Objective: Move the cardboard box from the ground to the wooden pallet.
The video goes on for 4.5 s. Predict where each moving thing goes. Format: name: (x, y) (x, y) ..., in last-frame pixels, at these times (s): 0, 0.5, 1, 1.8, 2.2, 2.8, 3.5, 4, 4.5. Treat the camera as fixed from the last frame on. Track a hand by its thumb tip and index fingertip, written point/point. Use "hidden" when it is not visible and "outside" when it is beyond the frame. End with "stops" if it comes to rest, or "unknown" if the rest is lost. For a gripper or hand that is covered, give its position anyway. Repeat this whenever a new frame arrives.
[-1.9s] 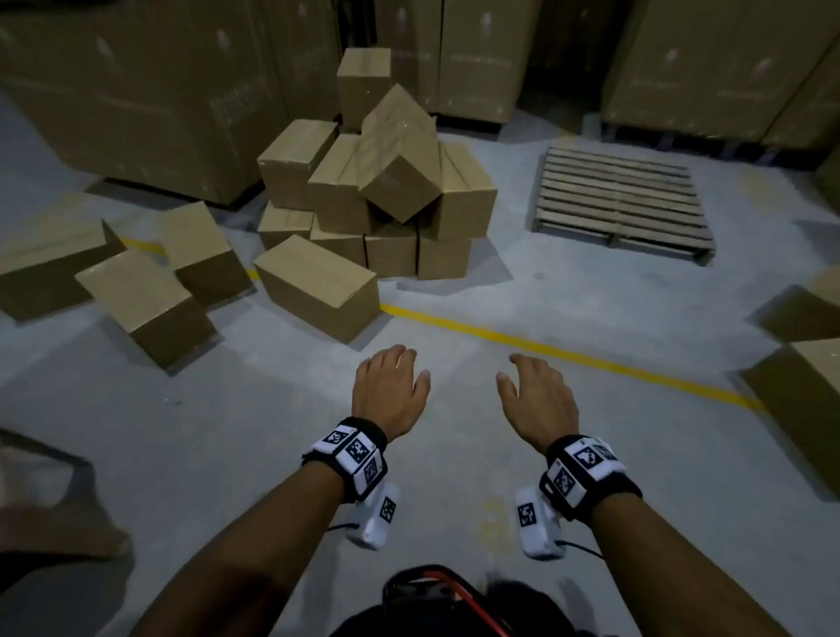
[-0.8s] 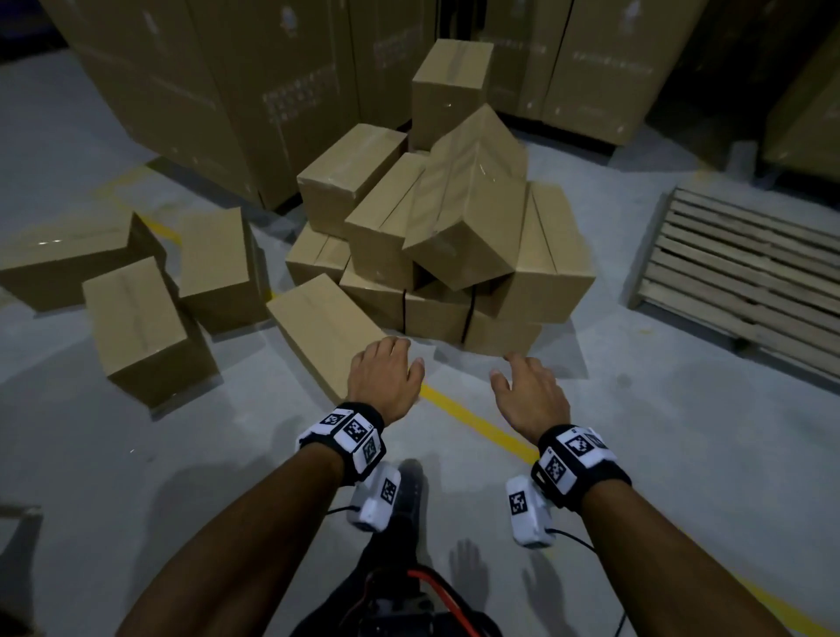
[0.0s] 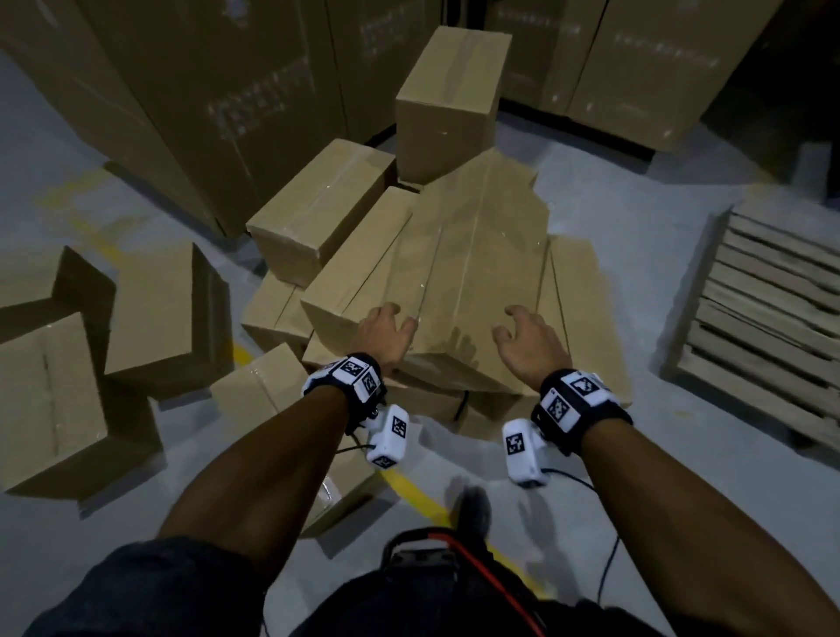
cardboard box with shiny wrinkled tape: (467, 269) (467, 269) (462, 277) (478, 266) (502, 275) (648, 271) outside outside outside
left hand: (413, 319)/(397, 313) (416, 268)/(400, 267) (411, 259)/(398, 256) (446, 238)/(427, 213) (475, 241)/(460, 204) (619, 236)/(616, 172) outside outside outside
right hand: (499, 328)/(510, 311) (476, 248)/(490, 235) (454, 255)/(490, 226) (495, 238)/(540, 220) (520, 249)/(571, 229) (676, 271)/(776, 257) outside outside outside

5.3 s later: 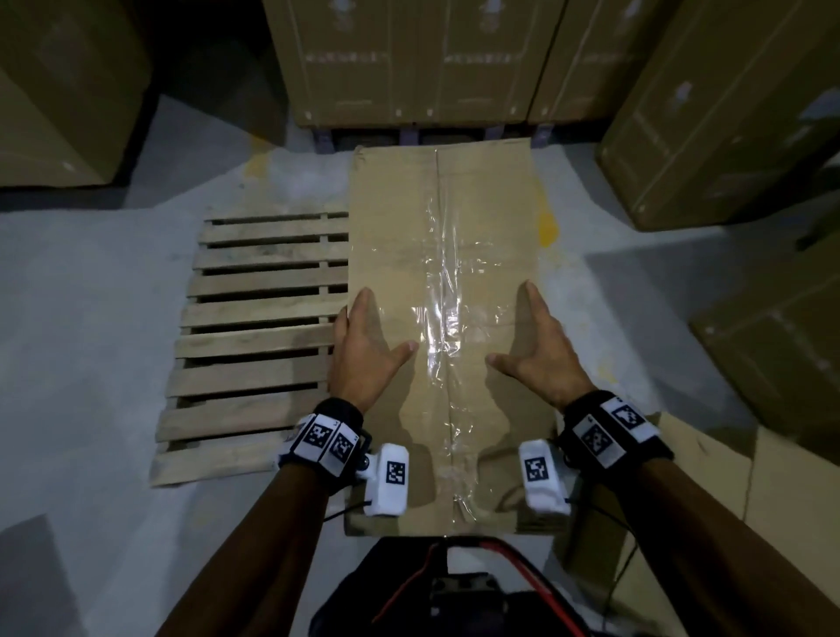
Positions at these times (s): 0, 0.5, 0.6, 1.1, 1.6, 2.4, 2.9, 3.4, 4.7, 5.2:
cardboard box with shiny wrinkled tape: (448, 335) (447, 282) (446, 274) (447, 253) (431, 258) (425, 249) (423, 244) (422, 237) (427, 233) (427, 232)
left hand: (412, 342)/(362, 286) (438, 247)/(391, 203) (444, 228)/(400, 189) (461, 196)/(422, 172) (429, 226)/(406, 210) (429, 247)/(415, 230) (422, 281)/(419, 257) (419, 274)/(419, 252) (424, 253)/(404, 238) (422, 258)/(410, 244)
right hand: (487, 356)/(531, 279) (492, 254)/(524, 198) (495, 232)/(521, 181) (501, 192)/(506, 161) (462, 221)/(466, 196) (454, 244)/(459, 226) (459, 266)/(468, 249) (458, 260)/(466, 242) (463, 247)/(471, 228) (466, 249)/(468, 232)

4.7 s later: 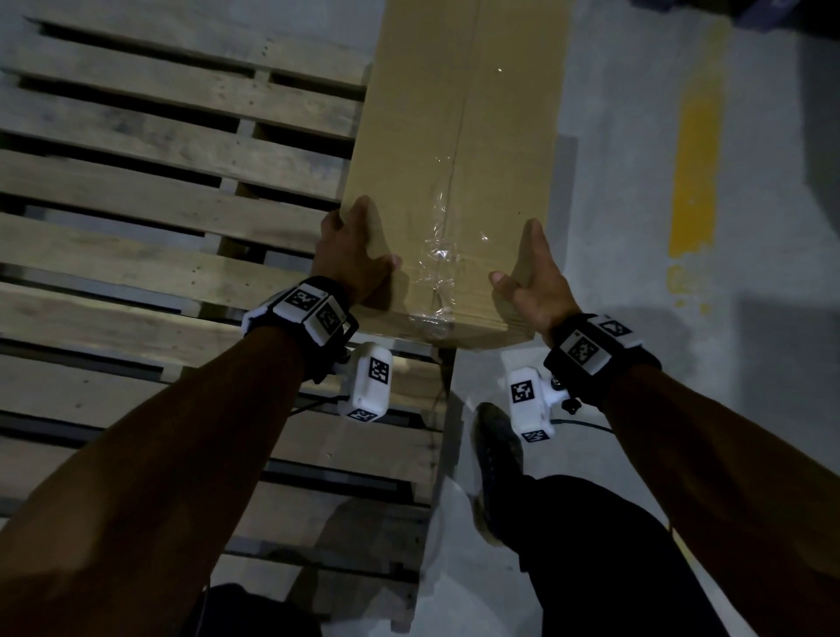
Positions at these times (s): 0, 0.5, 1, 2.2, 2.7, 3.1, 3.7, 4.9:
cardboard box with shiny wrinkled tape: (459, 164) (469, 179) stops
left hand: (394, 257)/(360, 200) (372, 285)/(358, 229) outside unknown
right hand: (496, 271)/(538, 221) (500, 286)/(527, 233) (435, 612)/(472, 473) unknown

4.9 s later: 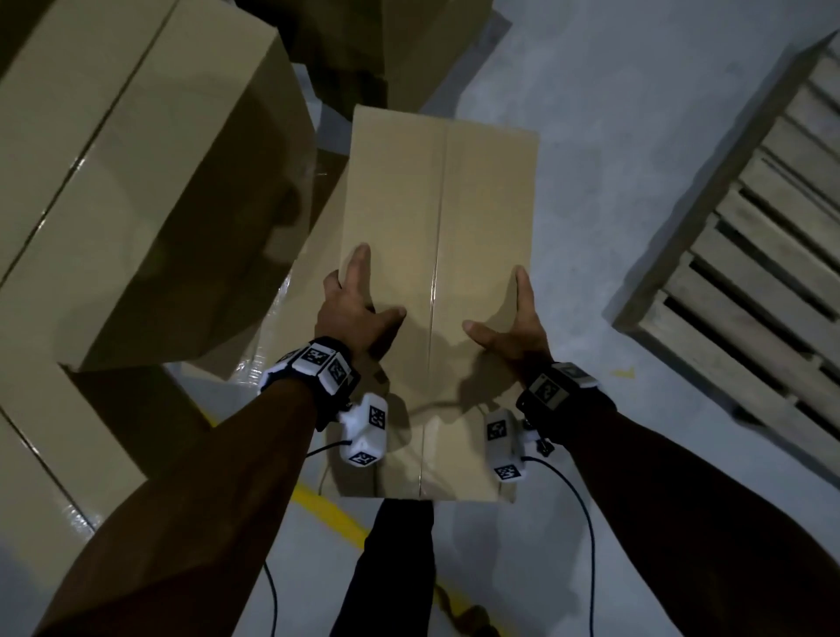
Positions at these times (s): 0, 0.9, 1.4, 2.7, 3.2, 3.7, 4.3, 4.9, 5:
cardboard box with center seam: (434, 302) outside outside outside outside outside outside outside outside
left hand: (400, 309)/(362, 246) outside outside outside outside outside outside outside outside
right hand: (467, 322)/(525, 268) outside outside outside outside outside outside outside outside

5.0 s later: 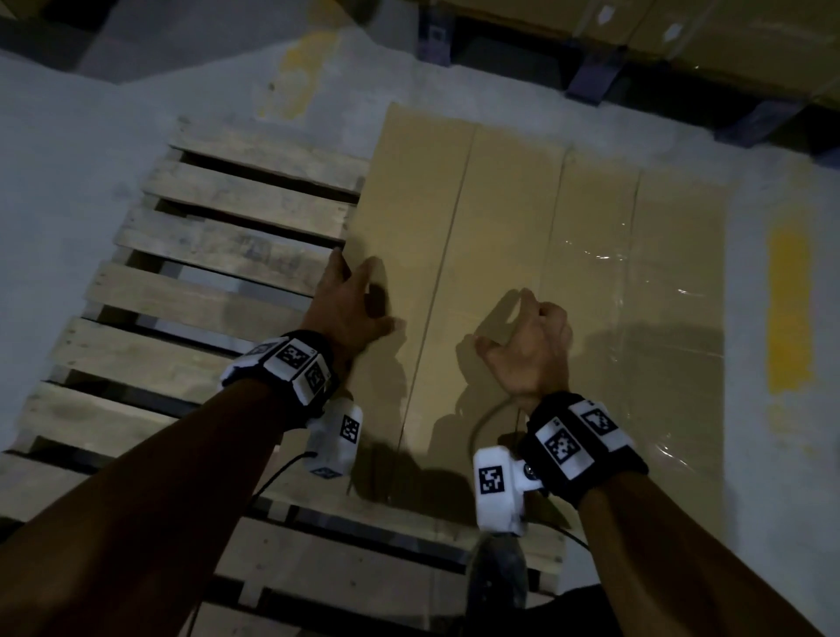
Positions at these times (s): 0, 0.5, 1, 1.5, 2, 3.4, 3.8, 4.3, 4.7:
left hand: (395, 324)/(368, 262) (387, 435)/(383, 351) (351, 478)/(376, 405) (353, 474)/(377, 402) (356, 470)/(379, 397) unknown
right hand: (477, 336)/(525, 290) (484, 442)/(523, 384) (479, 527)/(525, 459) (478, 516)/(517, 454) (482, 512)/(522, 453) unknown

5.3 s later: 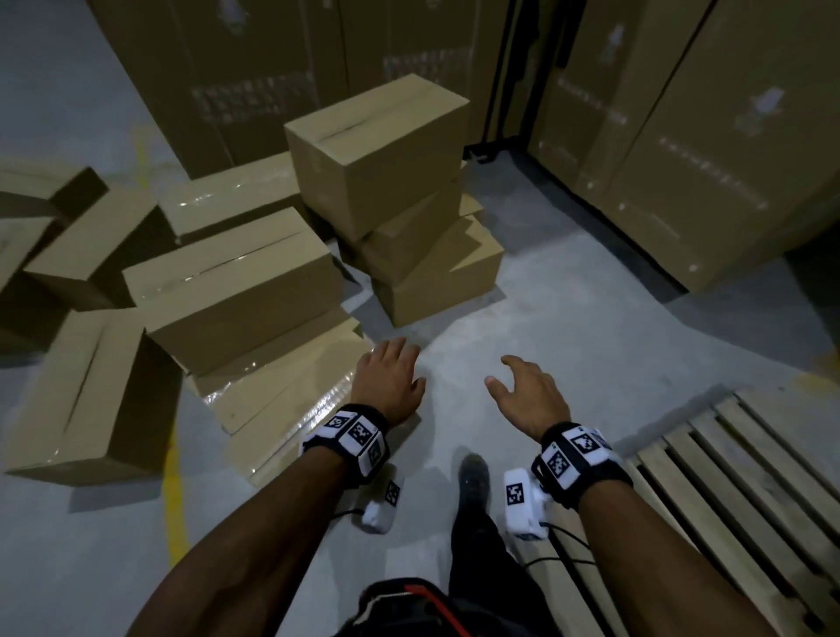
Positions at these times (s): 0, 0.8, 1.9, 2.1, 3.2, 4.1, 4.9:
cardboard box with clear tape strip: (378, 151) (378, 151) (393, 146) (384, 151) (412, 126) (600, 170) (806, 345)
left hand: (421, 385)/(414, 358) (421, 156)/(408, 143) (369, 114)/(352, 104) (363, 119)/(344, 107) (400, 104)/(374, 85) (581, 152)/(579, 111) (798, 312)/(811, 258)
right hand: (492, 382)/(507, 362) (476, 156)/(483, 152) (402, 124)/(433, 113) (401, 117)/(421, 102) (425, 103)/(446, 80) (615, 162)/(678, 145) outside

